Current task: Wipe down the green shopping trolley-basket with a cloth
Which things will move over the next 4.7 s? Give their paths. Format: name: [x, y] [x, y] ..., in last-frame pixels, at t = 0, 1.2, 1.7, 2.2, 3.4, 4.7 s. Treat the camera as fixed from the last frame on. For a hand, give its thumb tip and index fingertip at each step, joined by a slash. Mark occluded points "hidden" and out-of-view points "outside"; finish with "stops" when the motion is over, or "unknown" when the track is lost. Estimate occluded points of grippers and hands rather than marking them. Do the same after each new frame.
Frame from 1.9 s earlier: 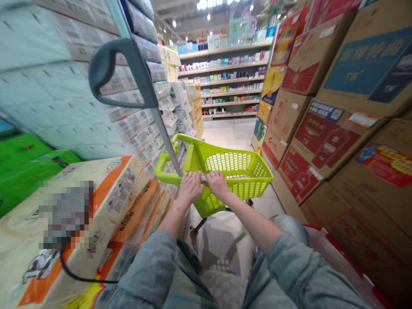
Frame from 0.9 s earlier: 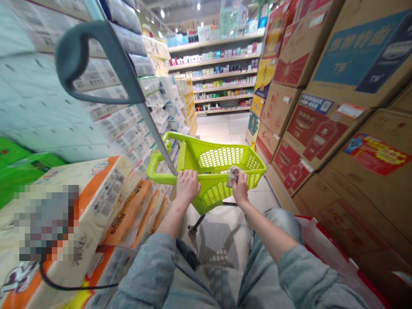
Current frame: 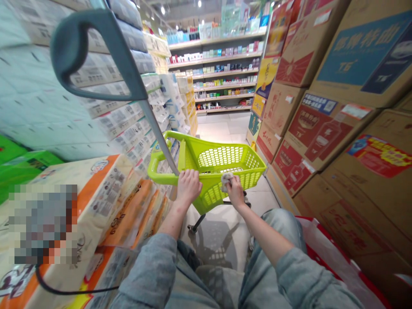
small grey-white cloth: [227, 181] [237, 175] [208, 177] [234, 177] [212, 183] [231, 185]
right hand: [229, 183]/[226, 180] [239, 173]/[237, 171] [209, 179]/[206, 174] [236, 177]/[235, 173] [213, 184]/[210, 181] [233, 185]/[229, 183]

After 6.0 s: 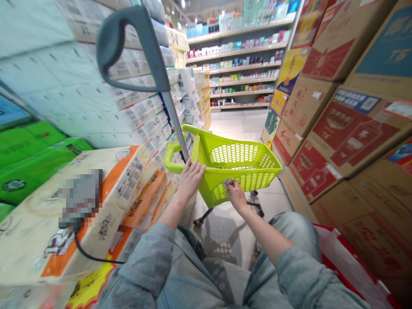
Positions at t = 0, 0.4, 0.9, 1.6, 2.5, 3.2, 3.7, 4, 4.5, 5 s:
small grey-white cloth: [229, 185] [222, 183] [210, 184] [213, 168] [237, 166] [236, 166] [215, 167] [225, 169] [215, 169] [233, 168]
left hand: [201, 175]/[206, 167] [201, 174]/[206, 167] [203, 174]/[207, 167] [206, 173]/[209, 167] [201, 170]/[198, 165] [205, 169]/[198, 170] stops
right hand: [229, 189]/[225, 185] [226, 182]/[224, 180] [210, 187]/[206, 187] [211, 173]/[209, 170] [235, 169]/[233, 168] [237, 169]/[233, 165] [216, 172]/[212, 164] [229, 172]/[223, 166] [216, 175]/[215, 164] [236, 172]/[232, 164]

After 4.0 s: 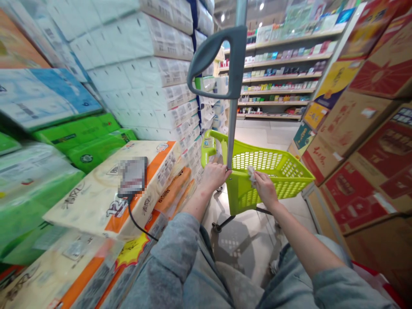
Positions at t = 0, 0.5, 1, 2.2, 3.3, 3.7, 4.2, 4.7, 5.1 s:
small grey-white cloth: [252, 175] [243, 173] [260, 176] [245, 179] [241, 195] [250, 164] [226, 159] [231, 114] [235, 116]
left hand: [231, 171]/[224, 171] [231, 171]/[225, 172] [231, 171]/[224, 171] [231, 169]/[224, 171] [230, 169]/[226, 170] [219, 160]/[222, 160] [216, 160]/[219, 161] stops
right hand: [256, 179]/[250, 172] [243, 179]/[243, 168] [263, 180]/[259, 172] [246, 183]/[242, 179] [239, 195]/[241, 187] [246, 168]/[246, 163] [226, 158]/[223, 160] [227, 111]/[225, 118] [229, 119]/[234, 119]

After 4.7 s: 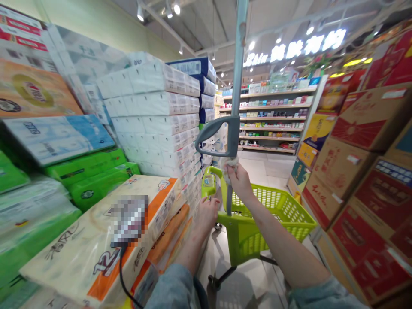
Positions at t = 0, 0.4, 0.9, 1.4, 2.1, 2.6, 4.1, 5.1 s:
green shopping trolley-basket: [257, 218] [259, 218] [260, 216] [262, 216] [250, 204] [242, 202] [237, 206] [230, 208]
small grey-white cloth: [230, 166] [234, 166] [234, 206] [237, 208] [250, 205] [256, 202] [251, 207] [246, 205]
left hand: [215, 203]/[219, 203] [217, 204]/[221, 204] [223, 206]/[225, 206] [225, 209]/[228, 210] [244, 219]/[246, 214] [231, 203]/[227, 195] [234, 201]/[232, 196] [230, 203]/[221, 198]
right hand: [228, 165]/[226, 168] [229, 169]/[233, 167] [232, 206]/[235, 205] [234, 206]/[234, 205] [260, 199]/[245, 204] [271, 195]/[258, 202] [249, 216]/[254, 214] [244, 198]/[247, 208]

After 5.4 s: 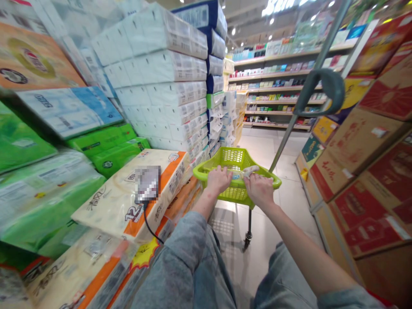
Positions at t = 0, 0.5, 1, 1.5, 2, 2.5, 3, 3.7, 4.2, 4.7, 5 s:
small grey-white cloth: [250, 172] [243, 170] [231, 170] [228, 168] [236, 170] [234, 172] [231, 174] [261, 174] [258, 170] [253, 168] [253, 169]
left hand: [232, 172]/[226, 170] [225, 169]/[222, 166] [223, 170]/[218, 178] [222, 171]/[219, 178] [214, 172]/[211, 177] [213, 170]/[211, 176] [213, 171]/[211, 176] [214, 170]/[212, 177] [215, 170]/[212, 176] [222, 168]/[219, 165] [235, 175]/[236, 177]
right hand: [245, 177]/[251, 179] [243, 166]/[244, 174] [231, 168]/[234, 174] [230, 172]/[231, 172] [235, 165]/[239, 173] unknown

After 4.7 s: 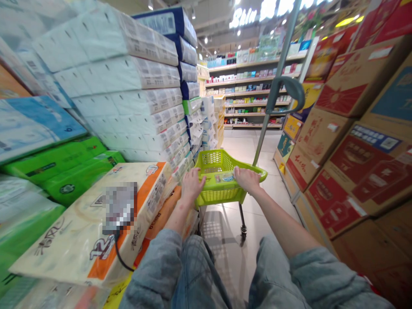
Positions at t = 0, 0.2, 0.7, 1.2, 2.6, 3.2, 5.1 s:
small grey-white cloth: [236, 173] [236, 173] [229, 171] [218, 172] [248, 174] [236, 175] [228, 190]
left hand: [206, 177]/[202, 173] [219, 183]/[219, 184] [202, 177]/[199, 186] [208, 180]/[205, 187] [216, 180]/[212, 188] [229, 184]/[231, 183] [219, 181]/[224, 176]
right hand: [237, 168]/[239, 177] [238, 167]/[239, 177] [230, 168]/[229, 171] [216, 173]/[220, 177] [248, 171]/[247, 170] [236, 173]/[238, 179] [230, 190]/[230, 191]

